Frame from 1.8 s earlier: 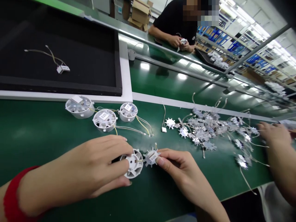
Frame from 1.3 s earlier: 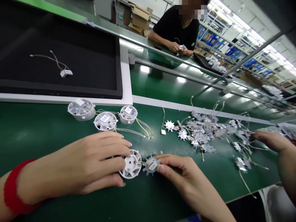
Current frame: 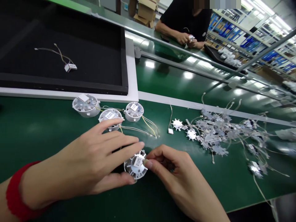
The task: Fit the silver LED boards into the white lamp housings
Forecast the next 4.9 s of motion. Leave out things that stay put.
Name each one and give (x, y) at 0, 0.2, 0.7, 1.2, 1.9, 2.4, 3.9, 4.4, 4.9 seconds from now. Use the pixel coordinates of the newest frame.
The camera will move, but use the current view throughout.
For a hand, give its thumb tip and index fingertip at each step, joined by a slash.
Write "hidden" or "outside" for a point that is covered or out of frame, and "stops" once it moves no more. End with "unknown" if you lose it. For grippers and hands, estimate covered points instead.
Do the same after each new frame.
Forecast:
white round lamp housing: (136, 165) (135, 164) (134, 165) (134, 164) (136, 162) (135, 162) (129, 129) (138, 134) (146, 138)
silver star-shaped LED board: (137, 163) (136, 163) (134, 164) (135, 163) (136, 162) (135, 162) (129, 128) (138, 134) (146, 138)
white lamp housing with LED board: (86, 105) (86, 105) (86, 105) (86, 105) (86, 105) (86, 105) (91, 104) (83, 105) (75, 106)
white lamp housing with LED board: (111, 118) (111, 118) (111, 118) (111, 118) (111, 118) (111, 118) (110, 118) (98, 121) (85, 124)
white lamp housing with LED board: (134, 112) (134, 112) (134, 112) (134, 112) (134, 112) (134, 112) (132, 106) (144, 117) (152, 119)
left hand: (137, 168)/(139, 154) (137, 167)/(139, 157) (140, 183)/(141, 164) (136, 166)/(145, 155) (134, 168)/(136, 165) (135, 165)/(140, 163) (102, 126)/(104, 106) unknown
right hand: (144, 158)/(145, 170) (145, 158)/(144, 168) (144, 159)/(142, 171) (145, 162)/(143, 174) (158, 159)/(148, 167) (161, 165)/(147, 162) (122, 154)/(116, 108) (133, 154)/(129, 124) (143, 160)/(143, 132)

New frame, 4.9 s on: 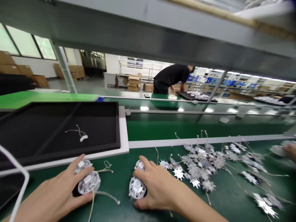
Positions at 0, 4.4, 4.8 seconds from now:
white round lamp housing: (137, 187) hidden (153, 112)
white lamp housing with LED board: (83, 167) hidden (141, 110)
white lamp housing with LED board: (89, 183) hidden (145, 110)
white lamp housing with LED board: (140, 166) hidden (150, 111)
white round lamp housing: hidden (130, 118) (134, 168)
left hand: (86, 186)/(89, 170) (139, 185)/(136, 181) (127, 187)/(123, 191)
right hand: (135, 213)/(135, 181) (128, 121)/(130, 117) (134, 177)/(134, 169)

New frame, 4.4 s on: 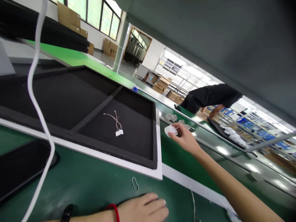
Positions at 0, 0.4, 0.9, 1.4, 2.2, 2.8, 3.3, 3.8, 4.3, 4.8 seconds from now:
white round lamp housing: (171, 131) (178, 221) outside outside outside outside outside outside stops
left hand: outside outside outside outside outside outside outside outside/(180, 219) outside outside
right hand: (169, 133)/(170, 129) outside/(173, 217) outside outside outside outside outside outside outside outside

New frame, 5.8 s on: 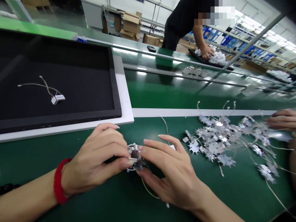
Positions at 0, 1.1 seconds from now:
silver star-shaped LED board: (136, 158) (142, 161)
left hand: (128, 157)/(127, 162) (128, 159)/(138, 153)
right hand: (141, 163)/(138, 157) (143, 168)/(144, 154)

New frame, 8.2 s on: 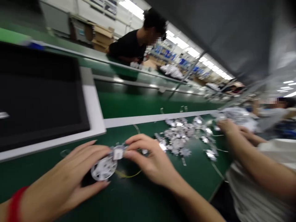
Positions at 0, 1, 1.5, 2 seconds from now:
white round lamp housing: (104, 167) (100, 174) stops
silver star-shaped LED board: (118, 152) (102, 173) stops
left hand: (107, 174)/(113, 153) (112, 187)/(108, 157) (110, 188)/(109, 158) (106, 179)/(107, 165)
right hand: (120, 155)/(119, 159) (110, 170)/(115, 176) (113, 169)/(118, 178) (113, 170)/(116, 176)

